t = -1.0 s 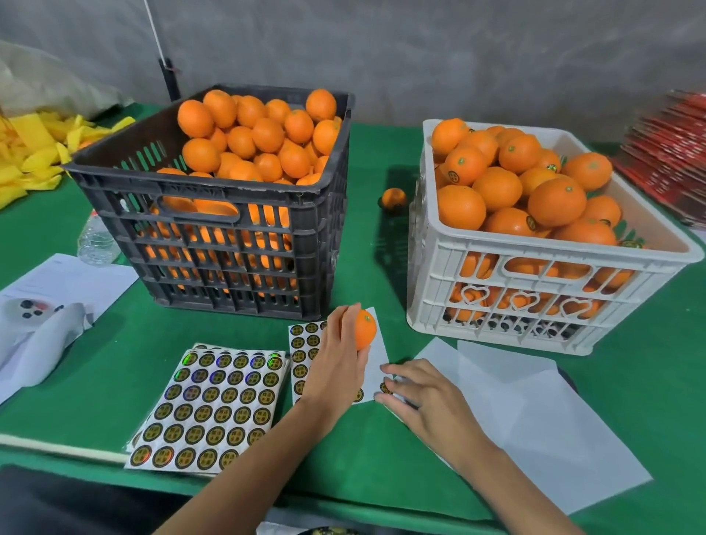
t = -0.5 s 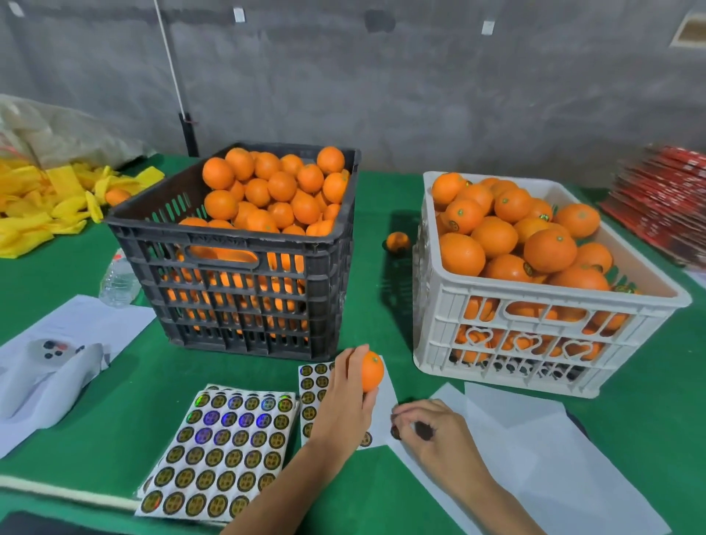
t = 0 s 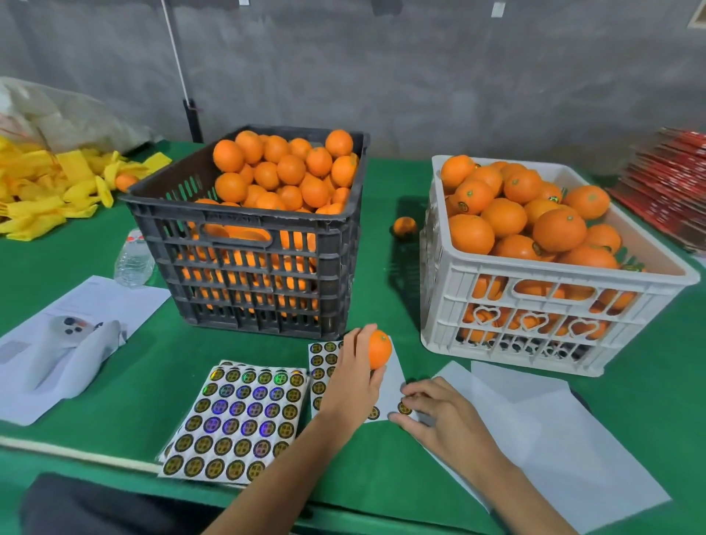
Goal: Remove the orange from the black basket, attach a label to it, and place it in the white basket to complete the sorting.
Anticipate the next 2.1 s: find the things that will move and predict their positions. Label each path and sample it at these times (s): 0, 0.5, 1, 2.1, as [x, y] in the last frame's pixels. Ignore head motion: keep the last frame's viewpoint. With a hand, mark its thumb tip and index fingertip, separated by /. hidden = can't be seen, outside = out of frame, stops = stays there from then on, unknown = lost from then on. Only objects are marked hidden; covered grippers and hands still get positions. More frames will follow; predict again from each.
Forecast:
small orange: [377, 349] [378, 351] [386, 284] [552, 162]
left hand: [383, 364]/[374, 325] [384, 367]/[374, 327] [395, 303]/[380, 256] [515, 158]/[519, 124]
right hand: [392, 417]/[402, 405] [400, 410]/[399, 413] [409, 284]/[409, 283] [547, 169]/[574, 136]

